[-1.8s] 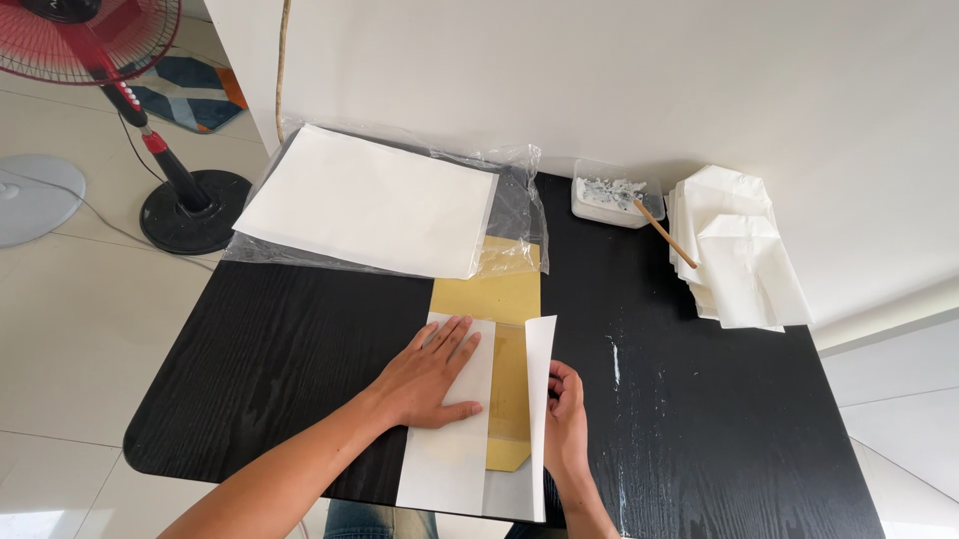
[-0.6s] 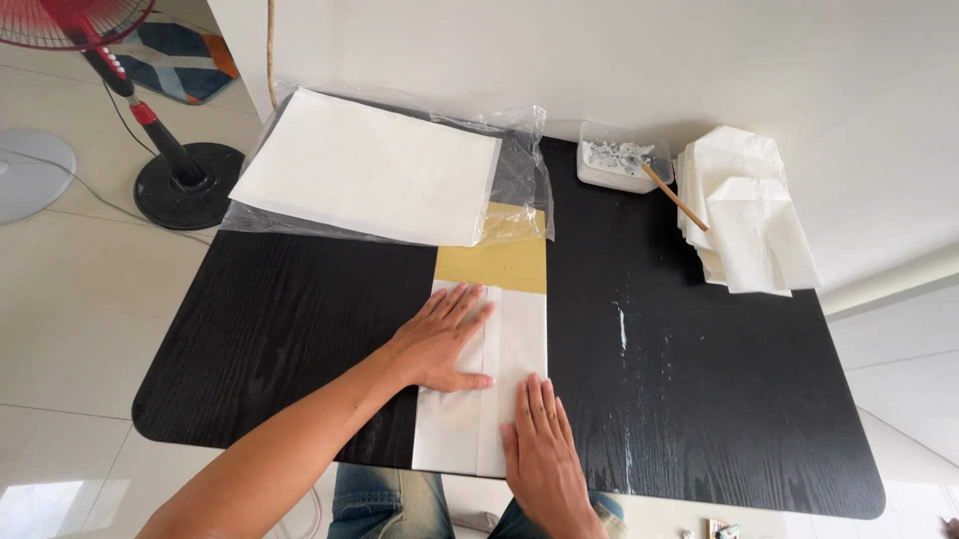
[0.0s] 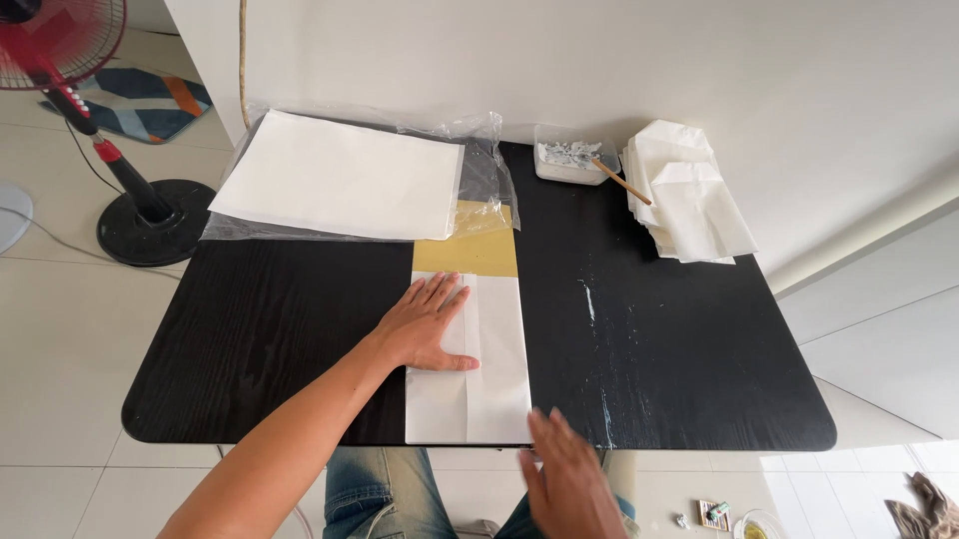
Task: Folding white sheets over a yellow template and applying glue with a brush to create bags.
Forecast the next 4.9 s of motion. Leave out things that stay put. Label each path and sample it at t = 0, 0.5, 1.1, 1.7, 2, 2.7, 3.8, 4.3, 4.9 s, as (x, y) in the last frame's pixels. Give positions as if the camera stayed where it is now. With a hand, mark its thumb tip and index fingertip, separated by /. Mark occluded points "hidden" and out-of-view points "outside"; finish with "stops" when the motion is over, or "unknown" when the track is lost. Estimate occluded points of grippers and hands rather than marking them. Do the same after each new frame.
white paper sheet: (469, 356) (466, 351) (470, 358) (469, 356) (467, 365) (473, 359) (541, 388) (544, 383) (557, 335)
left hand: (472, 367)/(461, 286) (474, 365)/(462, 291) (476, 365)/(465, 289) (471, 365)/(461, 285) (476, 369)/(464, 294) (477, 362)/(464, 285) (474, 356)/(467, 294) (546, 341)/(558, 291) (550, 344)/(566, 303)
right hand: (523, 454)/(533, 415) (518, 310)/(516, 287) (524, 394)/(524, 369) (523, 415)/(534, 357) (512, 335)/(518, 305) (495, 463)/(519, 418) (570, 436)/(595, 418) (633, 399)/(665, 385) (629, 213)/(655, 205)

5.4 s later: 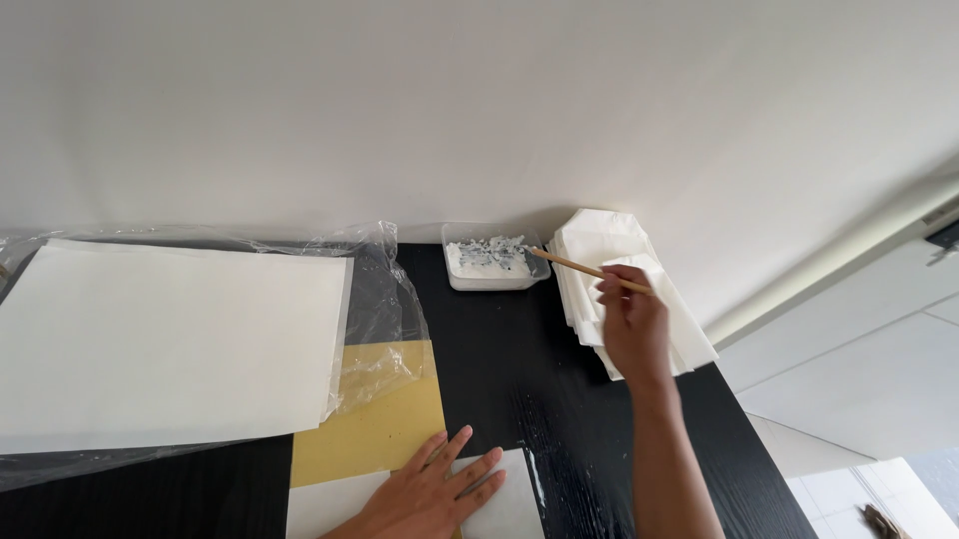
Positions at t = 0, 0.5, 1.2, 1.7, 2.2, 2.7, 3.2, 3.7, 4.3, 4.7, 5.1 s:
wooden glue brush: (587, 271) (568, 274) (561, 282) (558, 280) (576, 274) (570, 275) (560, 280) (626, 267) outside outside outside
left hand: (475, 522)/(502, 479) (473, 502)/(501, 471) (467, 512)/(498, 479) (467, 512)/(498, 481) (470, 514)/(501, 480) (470, 512)/(502, 478) (478, 526)/(501, 478) outside/(500, 473) (488, 520)/(504, 459) stops
right hand: (610, 282)/(604, 275) (592, 279)/(583, 277) (578, 290)/(570, 286) (579, 290)/(572, 286) (603, 277)/(598, 278) (595, 284)/(587, 279) (581, 289)/(574, 285) (679, 282)/(670, 278) outside outside outside

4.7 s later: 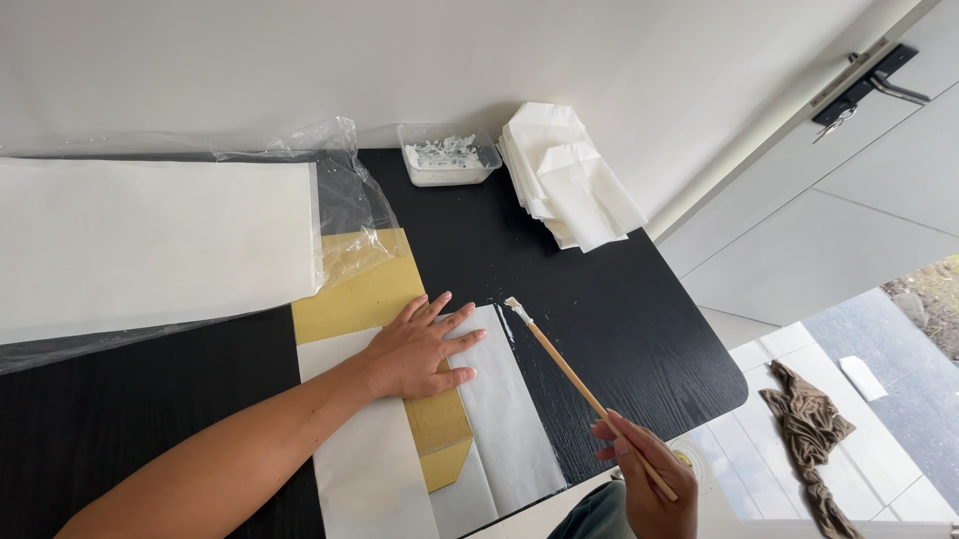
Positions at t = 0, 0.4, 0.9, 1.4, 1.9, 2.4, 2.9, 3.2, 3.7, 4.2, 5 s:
wooden glue brush: (589, 397) (574, 397) (568, 401) (594, 397) (602, 408) (586, 383) (652, 406) (594, 377) (596, 401) (657, 461) (665, 528)
right hand: (616, 441)/(608, 417) (600, 442)/(594, 416) (590, 444)/(584, 418) (625, 442)/(615, 421) (638, 440)/(623, 424) (617, 415)/(599, 394) (692, 433)/(674, 419) (629, 403)/(613, 391) (634, 420)/(616, 418) (703, 486)/(682, 479) outside

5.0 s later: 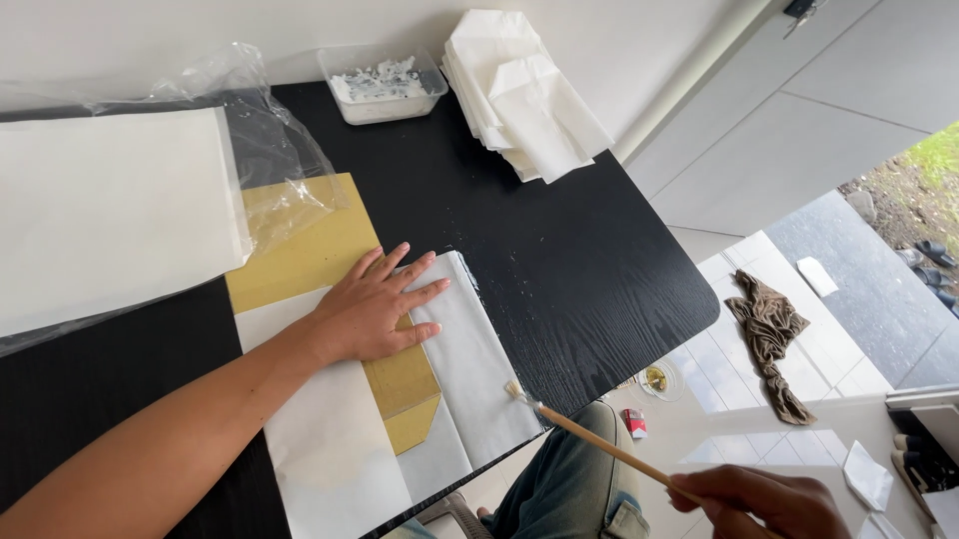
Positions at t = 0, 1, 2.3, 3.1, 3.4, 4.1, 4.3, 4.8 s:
wooden glue brush: (637, 464) (518, 126) (462, 74) (442, 90) (452, 92) (491, 100) (477, 95) (453, 117)
right hand: (707, 498)/(679, 502) (536, 144)/(531, 128) (481, 68)/(465, 76) (453, 86)/(447, 103) (470, 81)/(458, 95) (532, 100)/(513, 103) (500, 93)/(487, 94) (467, 117)/(457, 116)

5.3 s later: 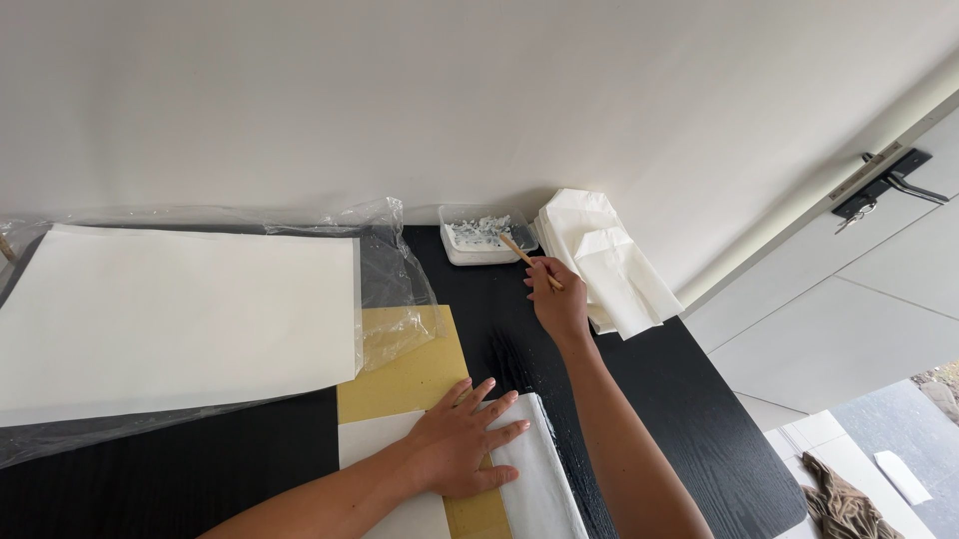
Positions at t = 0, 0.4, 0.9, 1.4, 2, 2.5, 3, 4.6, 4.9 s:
wooden glue brush: (529, 260) (549, 240) (528, 203) (548, 238) (575, 212) (636, 337) outside outside outside
left hand: (517, 472)/(523, 426) (517, 469)/(525, 423) (517, 468)/(526, 424) (519, 469)/(526, 425) (517, 470)/(526, 424) (510, 465)/(520, 418) (507, 457)/(516, 403) stops
right hand: (539, 267)/(531, 262) (557, 241)/(553, 236) (529, 180)/(533, 196) (565, 226)/(558, 233) (592, 201)/(589, 208) (686, 363)/(673, 348) outside outside outside

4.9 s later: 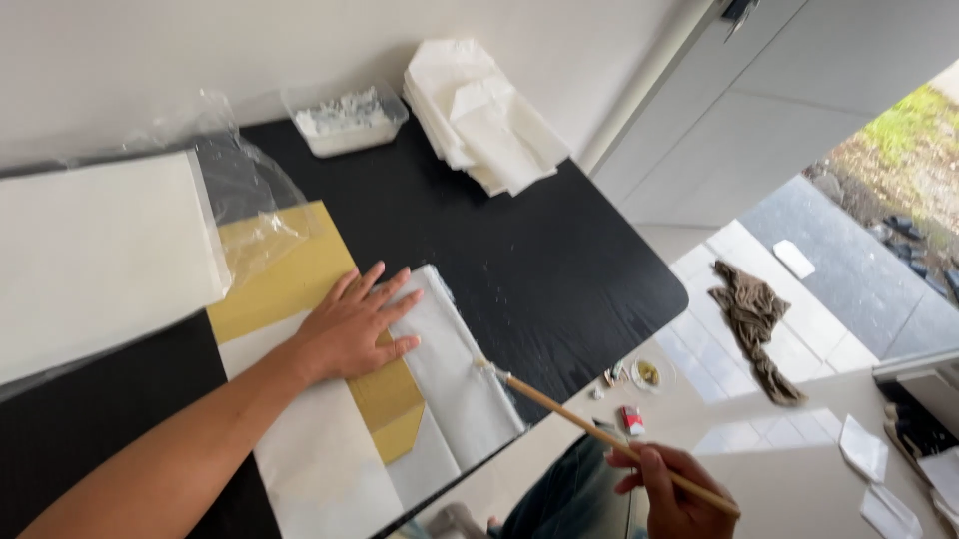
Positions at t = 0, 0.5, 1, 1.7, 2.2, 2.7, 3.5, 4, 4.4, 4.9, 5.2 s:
wooden glue brush: (604, 436) (631, 484) (603, 429) (652, 488) (626, 455) (608, 441) (584, 423) (606, 429) (570, 367) (544, 366) (541, 367)
right hand: (649, 451)/(637, 451) (715, 508)/(699, 520) (650, 447)/(639, 448) (732, 508)/(720, 513) (667, 462)/(656, 472) unknown

